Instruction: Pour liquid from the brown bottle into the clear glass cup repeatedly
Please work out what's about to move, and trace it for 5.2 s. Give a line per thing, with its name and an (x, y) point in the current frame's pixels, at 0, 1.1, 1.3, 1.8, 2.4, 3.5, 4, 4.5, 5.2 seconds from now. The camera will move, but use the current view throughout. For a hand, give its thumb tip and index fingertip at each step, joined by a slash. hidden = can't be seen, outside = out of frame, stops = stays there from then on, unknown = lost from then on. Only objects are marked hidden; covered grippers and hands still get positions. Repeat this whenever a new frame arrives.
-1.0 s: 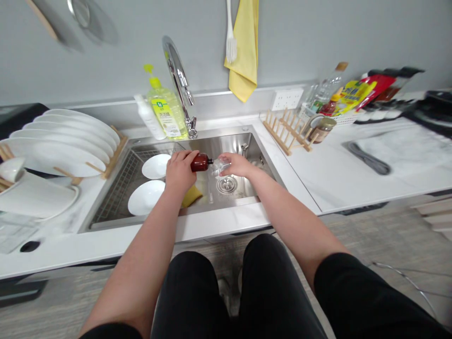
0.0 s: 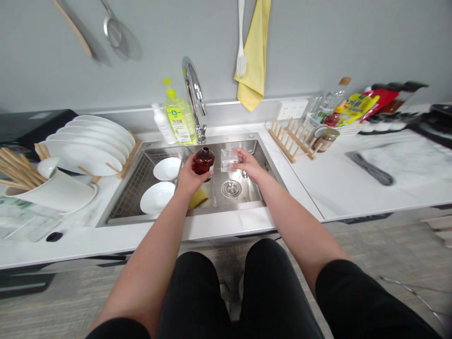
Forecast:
brown bottle: (203, 162) (197, 234) (198, 230) (200, 241) stops
clear square bottle: (230, 160) (249, 194) (257, 208) (258, 227) (254, 215) (258, 229) (255, 279) (246, 295) (250, 303)
white pump cap with tube: hidden hidden hidden hidden (78, 219) (103, 246) (218, 308) (229, 304) (239, 333)
left hand: (212, 173)/(201, 156) (213, 235)/(197, 207) (214, 231)/(197, 203) (153, 236)/(146, 217) (98, 217)/(80, 213) (106, 256)/(101, 236) (225, 321)/(228, 296) (234, 312)/(244, 291) (233, 337)/(265, 310)
right hand: (230, 167)/(231, 152) (246, 207)/(251, 178) (255, 225)/(261, 191) (257, 243)/(261, 208) (254, 229)/(257, 201) (256, 246)/(260, 212) (254, 304)/(259, 249) (232, 316)/(238, 265) (234, 326)/(239, 276)

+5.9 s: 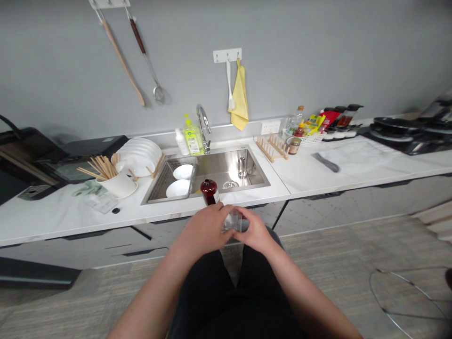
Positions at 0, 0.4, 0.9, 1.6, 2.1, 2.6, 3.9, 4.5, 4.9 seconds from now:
clear square bottle: (236, 221) (238, 222) (237, 223) (237, 226) (240, 229) (267, 190) (288, 166) (284, 165) (284, 165)
white pump cap with tube: (228, 220) (231, 218) (230, 220) (231, 223) (250, 202) (267, 184) (287, 161) stops
left hand: (231, 226)/(234, 212) (232, 221)/(231, 212) (226, 224)/(234, 214) (229, 223)/(232, 217) (230, 226)/(241, 224) (190, 186)/(190, 184) (187, 187)/(184, 186) (185, 189)/(183, 185) (122, 196)/(118, 196)
right hand: (230, 232)/(230, 209) (231, 231)/(231, 208) (231, 234)/(231, 210) (230, 236)/(230, 211) (234, 241)/(232, 214) (266, 198)/(272, 183) (279, 165)/(297, 160) (242, 187)/(246, 190) (241, 185)/(246, 192)

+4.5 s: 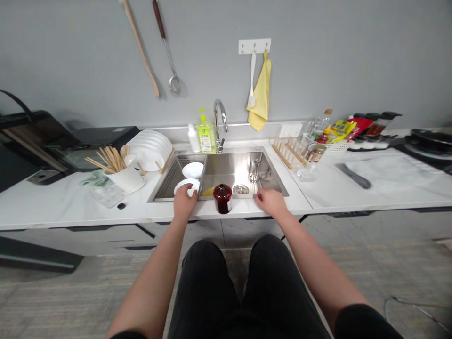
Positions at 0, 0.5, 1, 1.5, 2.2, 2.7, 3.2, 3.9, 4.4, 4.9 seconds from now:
clear square bottle: (111, 198) (111, 198) hidden hidden (254, 253) (249, 254) (248, 258) (250, 256) (250, 258) (252, 254)
white pump cap with tube: (100, 198) hidden hidden hidden (249, 242) (243, 246) (239, 249) (240, 255) (241, 251) (242, 250)
left hand: (195, 191)/(193, 187) (129, 194)/(124, 194) unknown
right hand: (257, 195)/(260, 199) (256, 194)/(261, 201) (259, 192)/(264, 198) (261, 192)/(266, 200) (250, 270)/(252, 231) (242, 267)/(246, 235) (241, 270)/(244, 239) (244, 265)/(243, 237) stops

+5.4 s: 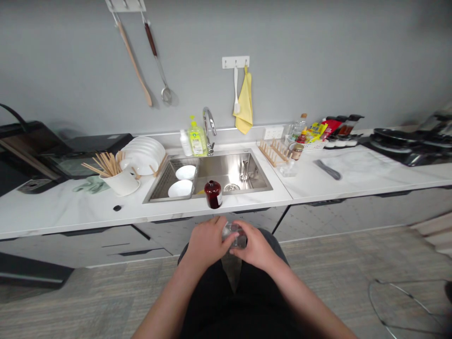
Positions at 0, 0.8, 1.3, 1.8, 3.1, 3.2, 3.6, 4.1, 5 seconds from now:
clear square bottle: (237, 236) (237, 234) (234, 234) (234, 234) (240, 226) (239, 225) (239, 226) (244, 224) (251, 201)
white pump cap with tube: (227, 231) (218, 227) (210, 226) (212, 227) (132, 197) (133, 197) hidden hidden hidden
left hand: (233, 233)/(226, 229) (223, 227)/(218, 230) (215, 227)/(213, 224) (216, 227)/(215, 225) (137, 202)/(130, 198) (138, 201)/(130, 197) (140, 200)/(132, 196) (142, 197)/(134, 192) (220, 194)/(209, 181)
right hand: (234, 249)/(232, 224) (235, 248)/(234, 221) (233, 248)/(232, 221) (233, 247)/(232, 220) (237, 237)/(240, 215) (237, 237)/(240, 215) (236, 236)/(239, 214) (241, 234)/(245, 212) (247, 209)/(253, 191)

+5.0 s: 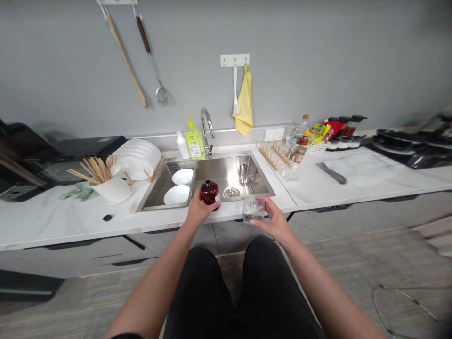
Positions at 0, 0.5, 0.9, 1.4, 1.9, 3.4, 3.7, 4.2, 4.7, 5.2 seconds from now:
brown bottle: (210, 194) (204, 167) (208, 173) (210, 175) stops
clear square bottle: (254, 211) (230, 172) (227, 178) (228, 176) (228, 177) stops
left hand: (219, 202)/(207, 188) (212, 175)/(201, 165) (213, 181)/(206, 167) (212, 183)/(210, 169) (210, 184)/(211, 170) (206, 182)/(212, 170) stops
right hand: (249, 220)/(255, 200) (228, 180)/(231, 169) (226, 184)/(228, 173) (226, 183)/(228, 171) (226, 183)/(226, 171) (226, 186)/(226, 175) stops

